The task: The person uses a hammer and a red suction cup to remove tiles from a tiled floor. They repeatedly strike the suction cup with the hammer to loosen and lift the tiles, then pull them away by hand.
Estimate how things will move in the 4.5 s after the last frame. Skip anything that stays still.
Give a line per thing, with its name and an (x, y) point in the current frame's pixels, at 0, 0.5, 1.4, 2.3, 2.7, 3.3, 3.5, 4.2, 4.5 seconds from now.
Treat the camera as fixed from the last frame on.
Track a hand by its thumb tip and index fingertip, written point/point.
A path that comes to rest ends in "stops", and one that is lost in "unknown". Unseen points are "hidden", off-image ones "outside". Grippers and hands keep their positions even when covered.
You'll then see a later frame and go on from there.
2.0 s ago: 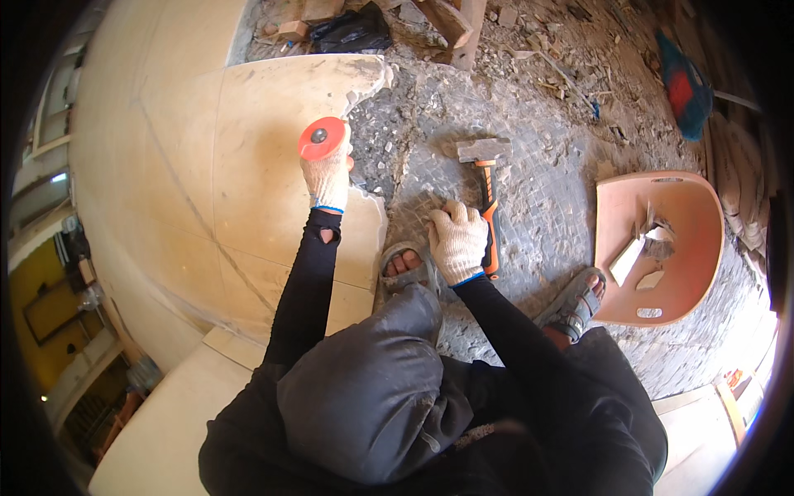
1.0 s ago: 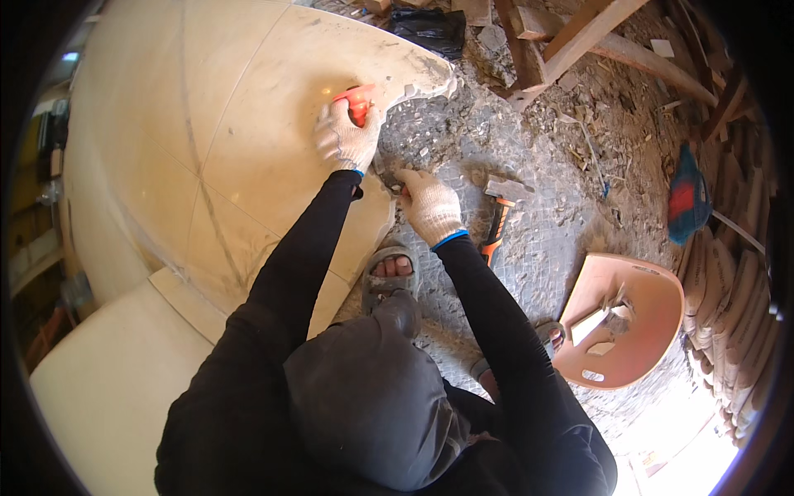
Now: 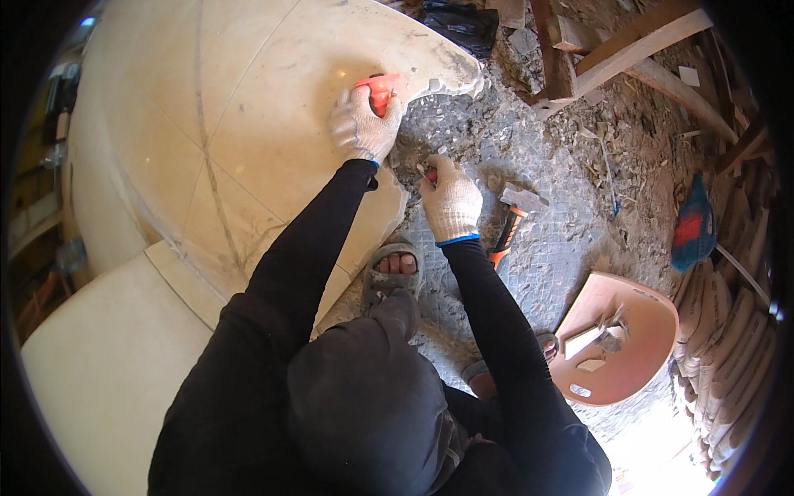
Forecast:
right hand: (422, 180)/(429, 162) (427, 172)/(436, 159) (428, 171)/(432, 157) (427, 171)/(431, 163) (434, 167)/(437, 161) (448, 157)/(448, 142) (446, 152)/(449, 146) stops

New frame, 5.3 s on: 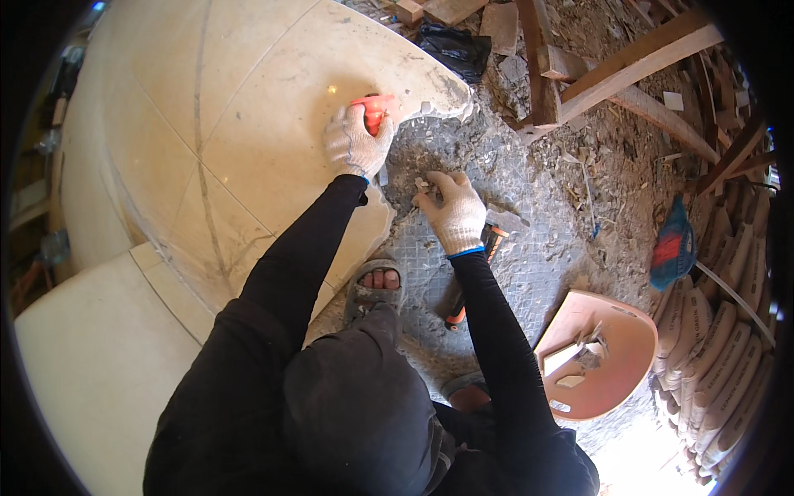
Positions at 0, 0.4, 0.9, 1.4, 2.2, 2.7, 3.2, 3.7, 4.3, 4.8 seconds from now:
right hand: (425, 194)/(433, 178) (417, 195)/(422, 175) (420, 192)/(426, 186) (419, 188)/(427, 183) (533, 206)/(534, 209) (596, 303)/(597, 309) (426, 186)/(431, 176) (460, 186)/(466, 185) (554, 203)/(561, 201) (422, 115)/(428, 105)

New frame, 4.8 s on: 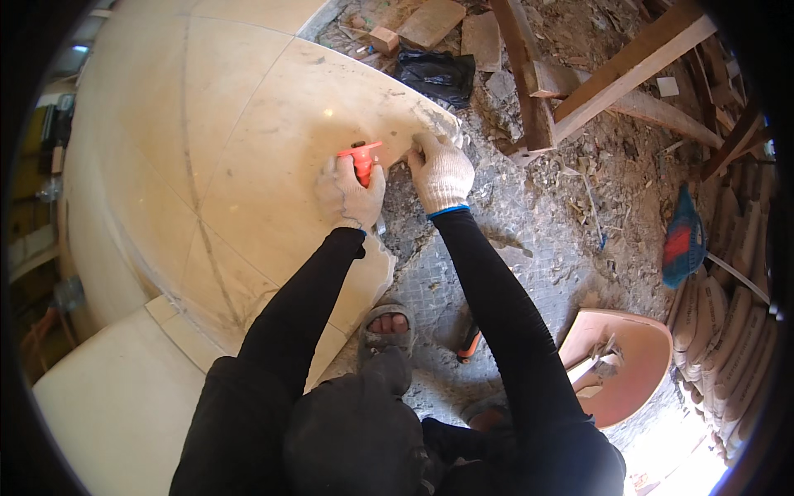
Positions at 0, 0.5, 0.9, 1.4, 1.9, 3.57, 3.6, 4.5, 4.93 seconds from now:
chisel with red round hand guard: (362, 162) (359, 159) (351, 154) (411, 129) (435, 214) (418, 228) stops
hammer with orange and black handle: (471, 340) (471, 340) (471, 340) (493, 294) (489, 296) (465, 289) (464, 291) (469, 303) (489, 271)
left hand: (377, 165)/(358, 155) (375, 161)/(352, 155) (368, 154)/(363, 147) (431, 144)/(422, 128) (454, 211)/(456, 193) (437, 223)/(439, 215) stops
right hand: (412, 152)/(417, 140) (608, 267)/(602, 265) (561, 285)/(566, 285) (479, 276)/(495, 275) (479, 269)/(470, 276) (443, 303)/(451, 288) (445, 299)/(453, 283) (447, 304)/(453, 290) (460, 281)/(470, 268)

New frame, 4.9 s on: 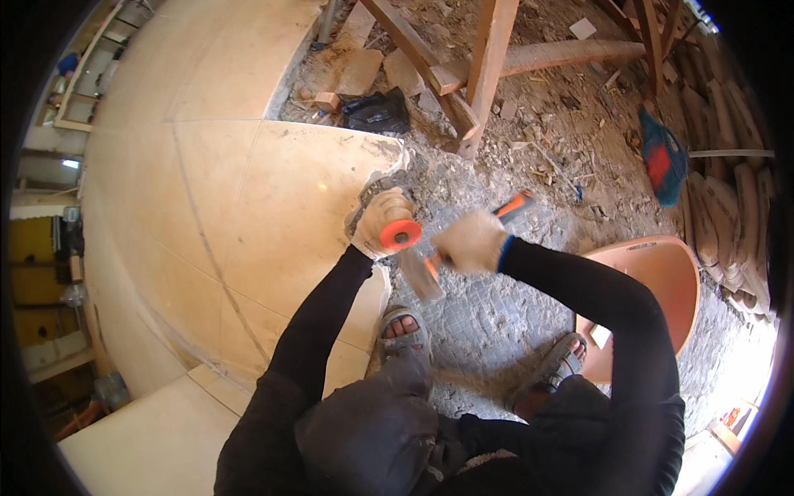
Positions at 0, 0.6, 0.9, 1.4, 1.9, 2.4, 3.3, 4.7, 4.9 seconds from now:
hammer with orange and black handle: (459, 244) (459, 243) (457, 233) (457, 252) (451, 259) (448, 248) (458, 256) (464, 239) (461, 234)

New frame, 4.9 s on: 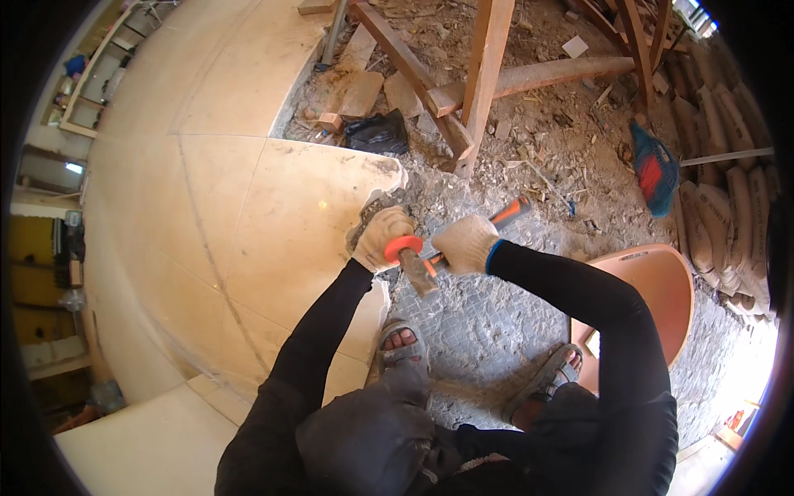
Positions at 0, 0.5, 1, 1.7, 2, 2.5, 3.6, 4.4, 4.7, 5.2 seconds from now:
chisel with red round hand guard: (401, 247) (399, 248) (401, 247) (403, 236) (408, 245) (390, 243) (422, 284) (401, 212) (418, 216) (472, 220)
hammer with orange and black handle: (457, 248) (460, 284) (461, 244) (465, 251) (464, 286) (472, 308) stops
large broken beige tile piece: hidden hidden hidden (372, 180) (372, 180) (372, 180) (479, 195) (621, 322) (626, 315) (626, 315)
left hand: (414, 245)/(411, 236) (413, 243)/(410, 234) (414, 245)/(410, 240) (414, 229)/(409, 223) (410, 237)/(412, 229) (399, 234)/(396, 223) (440, 270)/(427, 260) (401, 214)/(395, 196) (414, 225)/(406, 189) (465, 226)/(463, 206)
right hand: (446, 274)/(448, 263) (451, 285)/(451, 276) (450, 276)/(450, 263) (453, 264)/(453, 256) (456, 302)/(457, 289) (449, 294)/(456, 283) (506, 203)/(513, 206) (622, 299)/(629, 288) (583, 319)/(589, 301) (504, 320)/(500, 300)

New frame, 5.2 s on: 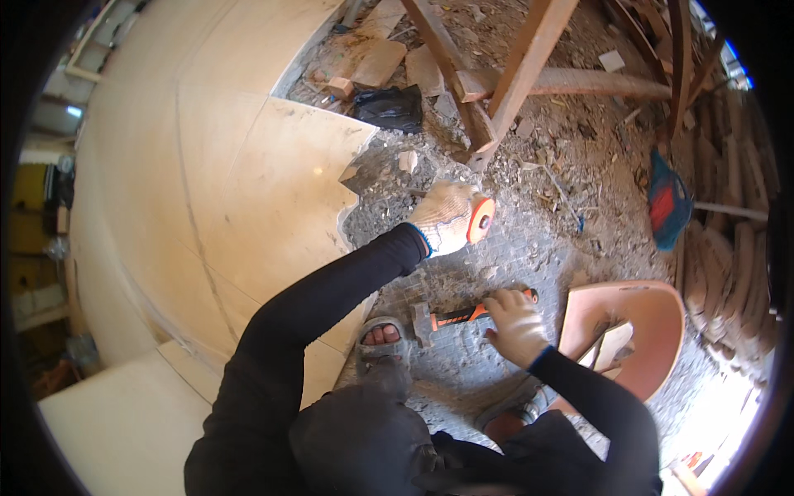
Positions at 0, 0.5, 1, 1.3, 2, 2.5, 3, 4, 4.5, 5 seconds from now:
chisel with red round hand guard: (479, 219) (484, 225) (479, 203) (482, 196) (492, 173) (489, 163) (486, 170) (474, 161) (476, 162) (475, 167)
hammer with orange and black handle: (465, 314) (461, 340) (463, 341) (454, 328) (553, 237) (514, 222) (512, 222) (564, 226) (568, 226) (511, 234)
left hand: (470, 225)/(472, 203) (483, 231)/(486, 215) (477, 205)/(476, 194) (485, 197)/(481, 189) (496, 171)/(494, 164) (495, 166)/(491, 159) (494, 169)/(491, 161) (484, 164)/(484, 154) (483, 166)/(484, 153) (482, 171)/(485, 156)
right hand: (494, 329)/(493, 308) (476, 346)/(479, 337) (472, 348)/(476, 342) (467, 345)/(477, 338) (556, 211)/(543, 231) (513, 199)/(507, 219) (500, 198)/(501, 218) (543, 201)/(531, 220) (546, 201)/(532, 222) (510, 213)/(503, 233)

